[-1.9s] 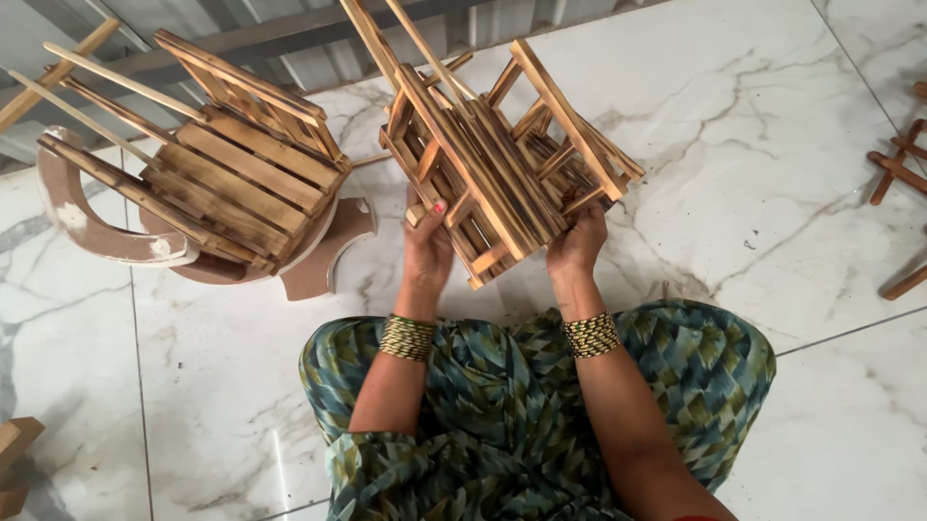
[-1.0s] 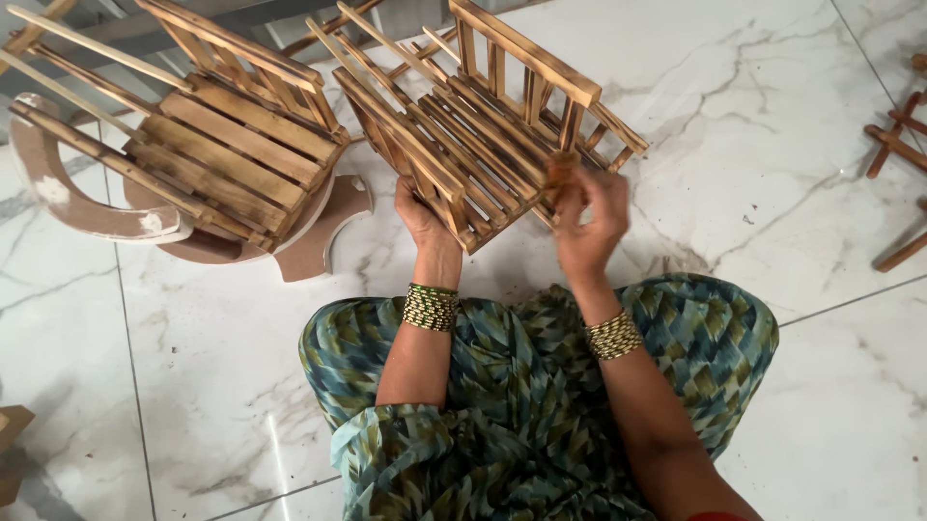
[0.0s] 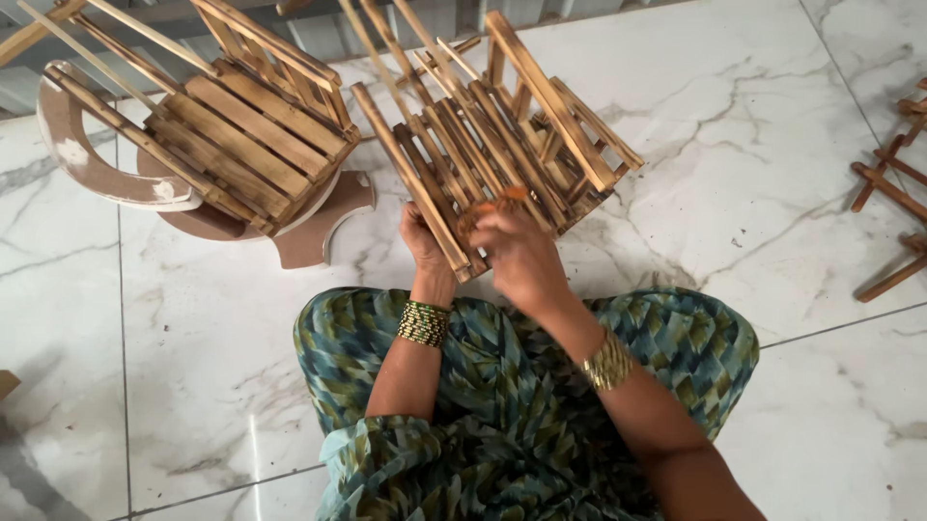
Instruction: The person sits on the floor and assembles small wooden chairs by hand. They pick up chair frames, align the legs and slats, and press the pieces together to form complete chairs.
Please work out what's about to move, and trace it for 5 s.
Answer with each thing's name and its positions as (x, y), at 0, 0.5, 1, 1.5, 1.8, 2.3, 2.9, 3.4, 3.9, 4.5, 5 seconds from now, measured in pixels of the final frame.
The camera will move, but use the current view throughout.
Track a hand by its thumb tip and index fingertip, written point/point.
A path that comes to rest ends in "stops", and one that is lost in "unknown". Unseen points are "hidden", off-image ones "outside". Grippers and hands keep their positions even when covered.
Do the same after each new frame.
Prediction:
small wooden frame with narrow slats and side rails: (475, 159) (490, 192) (495, 205) (509, 212) (502, 208) (492, 190) (477, 181) (482, 189) (483, 201) (477, 194) (479, 189)
small orange rag: (500, 203) (429, 151) (434, 150) (448, 176) (416, 129) (419, 243) (471, 219) (404, 157) (413, 138) (484, 152) (482, 144)
left hand: (419, 198)/(431, 197) (423, 201)/(435, 193) (432, 217)/(443, 200) (434, 216)/(445, 200) (433, 217)/(444, 196) (427, 213)/(439, 194) (446, 216)/(441, 193) (453, 217)/(445, 198) (468, 225)/(454, 204) (464, 228)/(440, 193) (465, 230)/(442, 187)
right hand: (488, 246)/(472, 237) (440, 158)/(433, 157) (443, 155)/(440, 144) (440, 186)/(432, 183) (424, 125)/(403, 114) (425, 235)/(407, 237) (488, 246)/(460, 230) (416, 155)/(405, 150) (428, 153)/(418, 143) (502, 139)/(484, 122) (488, 136)/(478, 133)

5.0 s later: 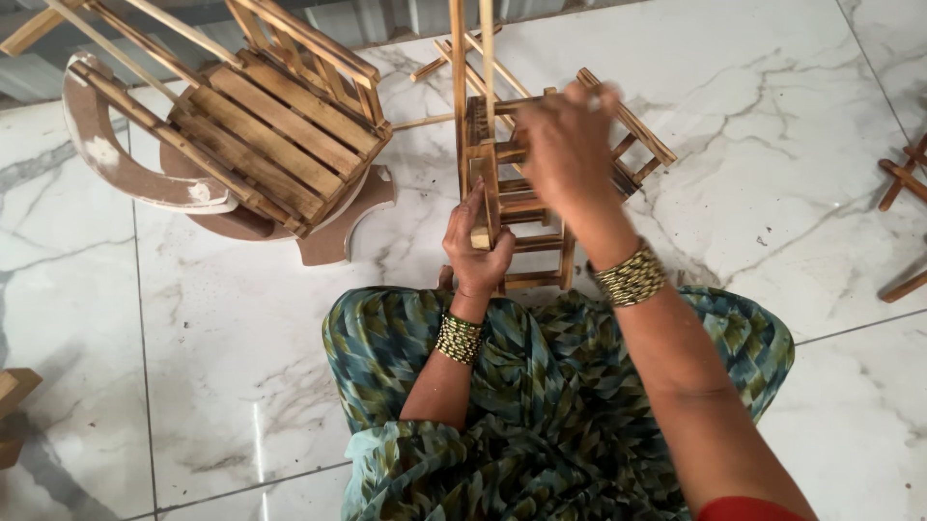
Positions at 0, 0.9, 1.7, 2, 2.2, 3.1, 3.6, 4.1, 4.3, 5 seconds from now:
small wooden frame with narrow slats and side rails: (514, 188) (507, 185) (493, 178) (506, 179) (508, 179) (505, 167) (498, 163) (516, 158) (512, 162) (525, 166)
small orange rag: (521, 142) (466, 218) (528, 187) (477, 194) (482, 207) (505, 265) (522, 264) (536, 251) (621, 215) (600, 226)
left hand: (497, 230)/(477, 186) (497, 221)/(468, 191) (479, 213)/(460, 190) (473, 211)/(472, 196) (472, 211)/(471, 192) (470, 192)/(463, 176) (441, 177)/(456, 180) (421, 184)/(452, 172) (414, 185)/(442, 166) (434, 187)/(455, 172)
right hand: (527, 134)/(518, 131) (472, 215)/(465, 197) (535, 223)/(528, 198) (482, 217)/(483, 208) (485, 243)/(486, 237) (516, 271)/(508, 262) (541, 279)/(532, 267) (545, 265)/(545, 260) (616, 224)/(613, 221) (590, 237)/(591, 236)

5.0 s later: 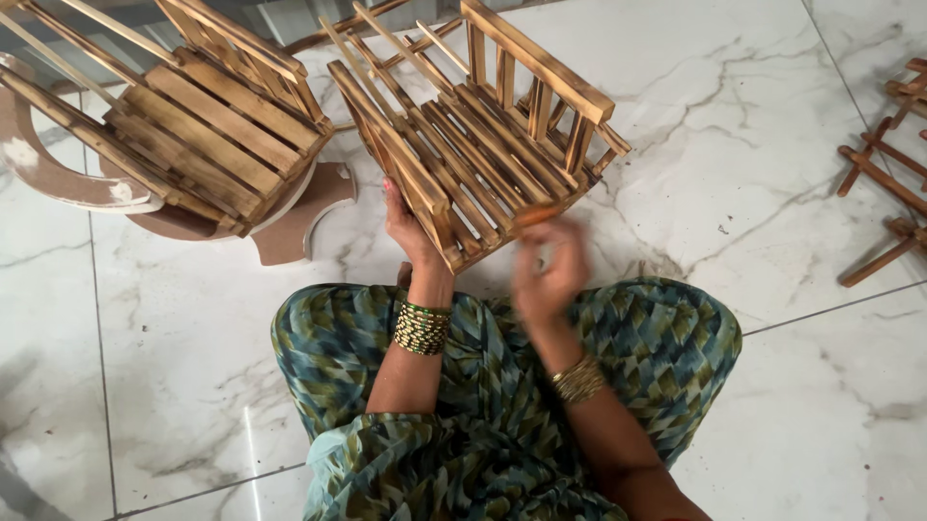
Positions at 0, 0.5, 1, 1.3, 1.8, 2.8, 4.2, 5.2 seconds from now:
small wooden frame with narrow slats and side rails: (475, 159) (472, 173) (464, 198) (476, 200) (478, 195) (462, 175) (464, 205) (453, 189)
small orange rag: (537, 217) (447, 250) (390, 170) (417, 235) (441, 232) (489, 226) (526, 152) (545, 217)
left hand: (384, 183)/(406, 167) (387, 194)/(423, 175) (402, 206)/(423, 190) (411, 204)/(429, 188) (390, 198)/(422, 193) (383, 202)/(404, 197) (394, 208)/(420, 192) (372, 202)/(389, 176)
right hand: (529, 229)/(528, 227) (459, 267)/(453, 244) (410, 167)/(389, 152) (429, 248)/(423, 243) (402, 178)/(408, 172) (511, 233)/(494, 217) (551, 173)/(550, 167) (546, 228)/(542, 221)

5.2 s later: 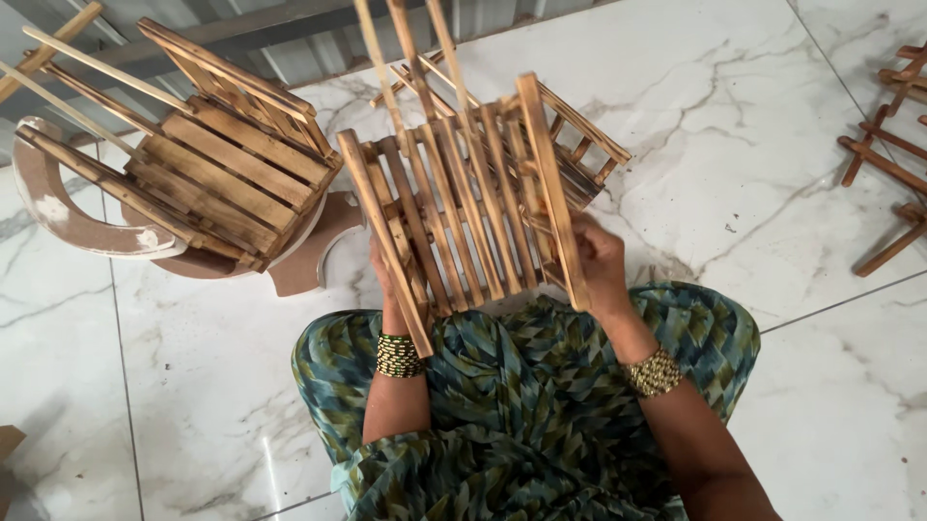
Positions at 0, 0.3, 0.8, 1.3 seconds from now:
small wooden frame with narrow slats and side rails: (461, 210) (454, 206) (439, 196) (434, 221)
small orange rag: (553, 232) (540, 220) (557, 253) (531, 240)
left hand: (383, 229)/(398, 203) (374, 227)/(398, 202) (356, 204)/(383, 174) (372, 225)/(406, 203)
right hand: (555, 242)/(550, 236) (548, 251)/(543, 238) (563, 245)/(555, 242) (532, 239)/(522, 234)

